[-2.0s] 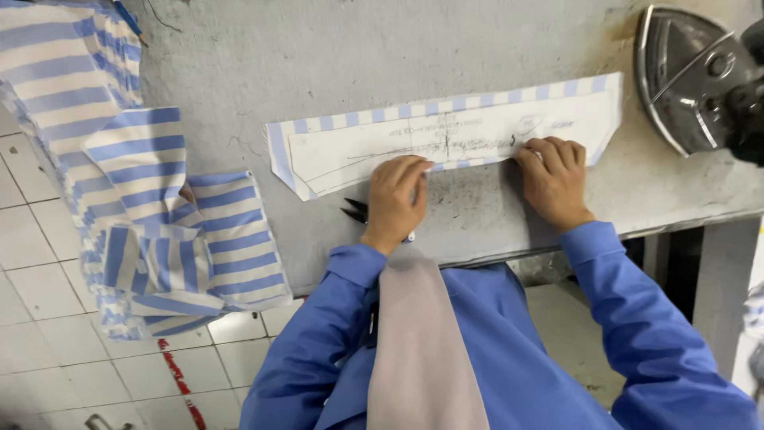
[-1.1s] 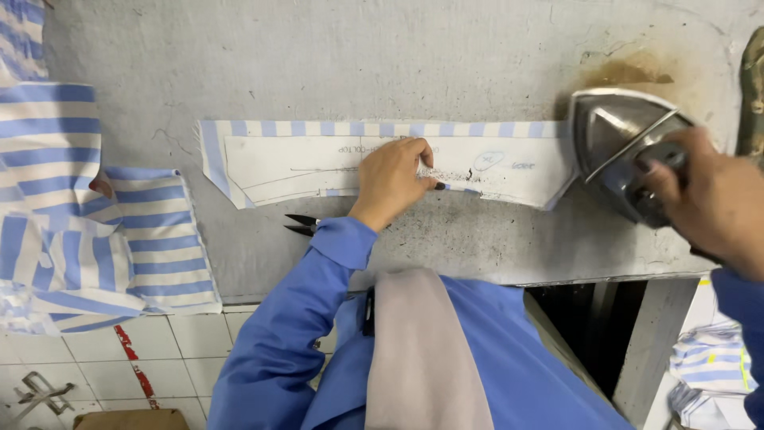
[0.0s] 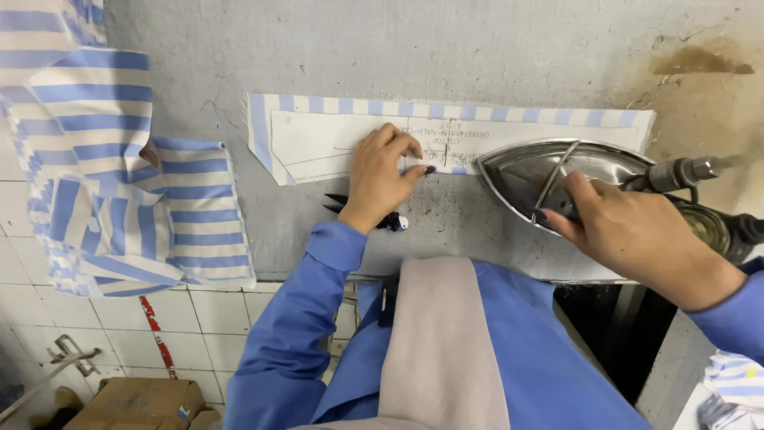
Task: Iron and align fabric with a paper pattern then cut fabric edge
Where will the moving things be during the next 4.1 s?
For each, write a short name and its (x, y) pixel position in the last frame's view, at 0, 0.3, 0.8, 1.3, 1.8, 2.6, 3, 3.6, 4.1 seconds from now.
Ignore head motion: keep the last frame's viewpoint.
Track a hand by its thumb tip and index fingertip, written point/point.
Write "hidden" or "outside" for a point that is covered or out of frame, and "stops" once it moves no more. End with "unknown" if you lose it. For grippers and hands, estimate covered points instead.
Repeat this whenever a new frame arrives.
steel steam iron: (579, 191) (558, 223) (498, 179) (600, 185) (507, 195) (534, 192) (465, 182) (530, 189) (447, 168)
white paper collar pattern: (448, 141) (448, 145) (441, 138) (452, 142) (451, 134) (460, 136) (446, 128) (459, 133) (457, 125)
left hand: (427, 169)/(418, 157) (424, 165)/(411, 152) (397, 184)/(383, 166) (397, 165)/(386, 156) (388, 159)/(384, 156) (368, 166)/(360, 164) (322, 152)/(335, 145) (359, 163)/(352, 160) (300, 159)/(297, 160)
right hand: (549, 220)/(580, 191) (511, 255)/(547, 232) (442, 210)/(472, 190) (579, 198)/(598, 165) (442, 229)/(476, 207) (488, 228)/(520, 211) (388, 209)/(421, 184) (469, 220)/(499, 201) (360, 202)/(391, 175)

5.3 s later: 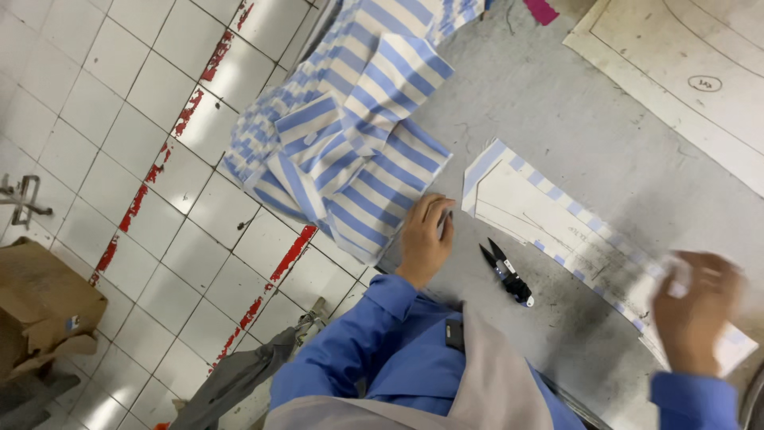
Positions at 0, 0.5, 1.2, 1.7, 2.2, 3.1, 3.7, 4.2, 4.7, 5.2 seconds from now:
white paper collar pattern: (591, 253) (615, 176) (559, 309) stops
blue striped fabric piece: (603, 229) (603, 229) (603, 229) (570, 240) (610, 246) (610, 246) (610, 246) (610, 246) (605, 247) (553, 263)
blue striped fabric piece: (370, 113) (370, 113) (370, 113) (359, 105) (398, 119) (543, 279) (573, 325) (614, 267) (601, 258) (547, 257)
left hand: (449, 215)/(453, 203) (475, 235)/(476, 206) (389, 173)/(387, 156) (295, 144)/(297, 135) (377, 161)/(373, 163) (480, 179)/(480, 187) (534, 330)/(558, 278) (523, 206)/(515, 189) (500, 190)/(499, 152) (519, 290)/(539, 263)
right hand: (639, 262)/(638, 250) (637, 207)/(653, 214) (564, 316)/(553, 297) (653, 328)/(650, 337) (600, 304)/(612, 291) (616, 344)/(616, 329) (628, 347)/(598, 315) (706, 334)/(716, 332) (653, 274)/(685, 253) (572, 314)/(566, 302)

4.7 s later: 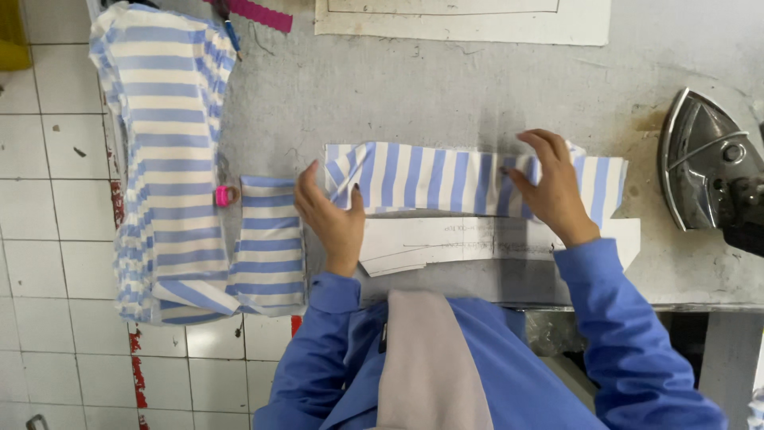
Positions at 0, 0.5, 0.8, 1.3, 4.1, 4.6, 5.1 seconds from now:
blue striped fabric piece: (460, 179) (373, 245) (333, 271) (316, 252) hidden hidden hidden
blue striped fabric piece: (477, 183) (373, 243) (330, 269) (315, 245) hidden hidden hidden
blue striped fabric piece: (170, 161) (170, 161) (170, 161) (170, 161) (205, 253) (279, 243) (309, 251)
blue striped fabric piece: hidden hidden hidden hidden (186, 279) (220, 257) (220, 257)
left hand: (352, 190)/(319, 165) (369, 283)/(363, 253) (317, 316)/(337, 280) (328, 303)/(325, 288) (143, 289)/(143, 296) (319, 223)/(316, 218) (261, 268)/(289, 213)
right hand: (517, 171)/(525, 139) (419, 275)/(408, 268) (366, 278)/(375, 278) (304, 222)/(299, 204) unknown

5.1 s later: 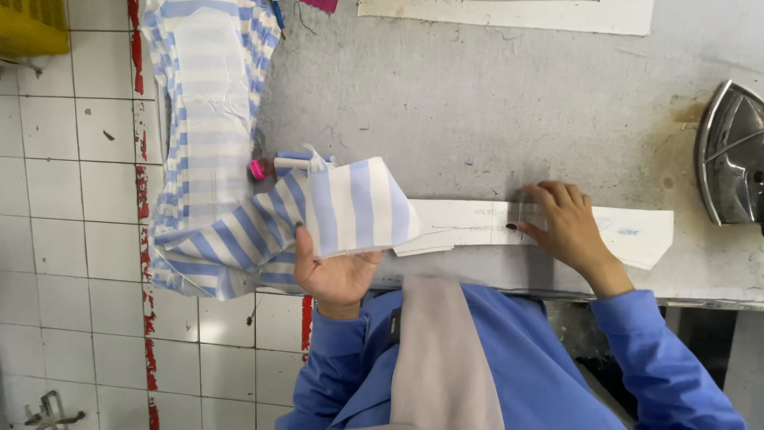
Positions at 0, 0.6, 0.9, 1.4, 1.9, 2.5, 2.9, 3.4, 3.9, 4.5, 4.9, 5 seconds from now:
steel steam iron: (734, 155) (734, 155) (734, 155) (734, 155) (734, 155) (734, 155) (763, 164) (651, 198) (589, 168) (683, 185) (751, 154) (750, 138)
white paper collar pattern: (519, 225) (515, 275) (523, 273) stops
blue striped fabric piece: (356, 205) (423, 217) (511, 224) (612, 182) (560, 174) (553, 154) (557, 152) (546, 151) (516, 145) (554, 154) (560, 150) (558, 149)
left hand: (299, 230)/(328, 179) (388, 231)/(416, 201) (492, 256)/(515, 240) (466, 199)/(445, 204) (400, 164)/(401, 162) (378, 137)/(376, 134) (375, 138)/(376, 134) (379, 134)/(371, 141) (368, 139)/(367, 137) (372, 137)/(370, 138) (367, 144)/(368, 142) (367, 144)/(367, 142)
right hand: (519, 224)/(527, 191) (504, 261)/(511, 233) (509, 263)/(490, 254) (757, 172)/(744, 143) (674, 190)/(676, 189) (606, 195)/(630, 165) outside (628, 218)/(638, 190) (551, 186)/(560, 163) (670, 185)/(703, 183) outside (747, 141)/outside

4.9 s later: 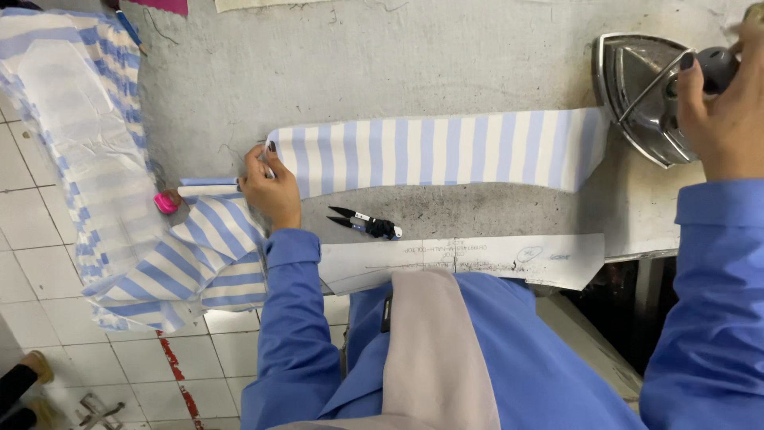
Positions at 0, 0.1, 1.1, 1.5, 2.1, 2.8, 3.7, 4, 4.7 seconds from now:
steel steam iron: (668, 102) (657, 90) (666, 97) (669, 98) (694, 85) stops
white paper collar pattern: (456, 256) (456, 256) (456, 256) (456, 256) (456, 256) (448, 215) (425, 155) (426, 155) (433, 151)
blue striped fabric piece: (439, 149) (438, 149) (440, 148) (443, 146) (431, 130) stops
left hand: (267, 154)/(267, 151) (267, 154)/(267, 152) (302, 164)/(298, 156) (294, 164)/(280, 158) (287, 226)/(286, 231) (287, 238)/(289, 234) (288, 171)/(284, 192) (292, 169)/(285, 188) (297, 163)/(286, 184)
right hand: (687, 69)/(718, 47) (650, 99)/(666, 59) (576, 160)/(583, 141) (721, 49)/(730, 48) (602, 181)/(607, 178) (614, 196)/(608, 190) (583, 135)/(585, 129) (584, 137)/(585, 131) (585, 140)/(608, 124)

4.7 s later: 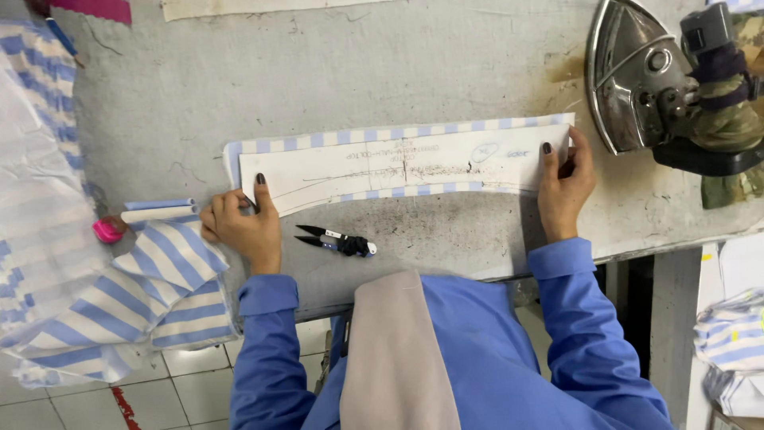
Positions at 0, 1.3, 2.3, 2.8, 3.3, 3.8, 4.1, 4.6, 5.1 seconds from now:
left hand: (262, 181)/(252, 204) (260, 177)/(250, 202) (266, 178)/(254, 204) (259, 178)/(253, 203) (259, 181)/(250, 206) (246, 194)/(248, 202) (246, 196)/(250, 206) (239, 179)/(231, 186) (224, 177)/(226, 178)
right hand: (552, 146)/(572, 130) (562, 162)/(563, 150) (541, 156)/(556, 136) (536, 159)/(552, 140) (535, 160)/(545, 140) (531, 165)/(544, 145) stops

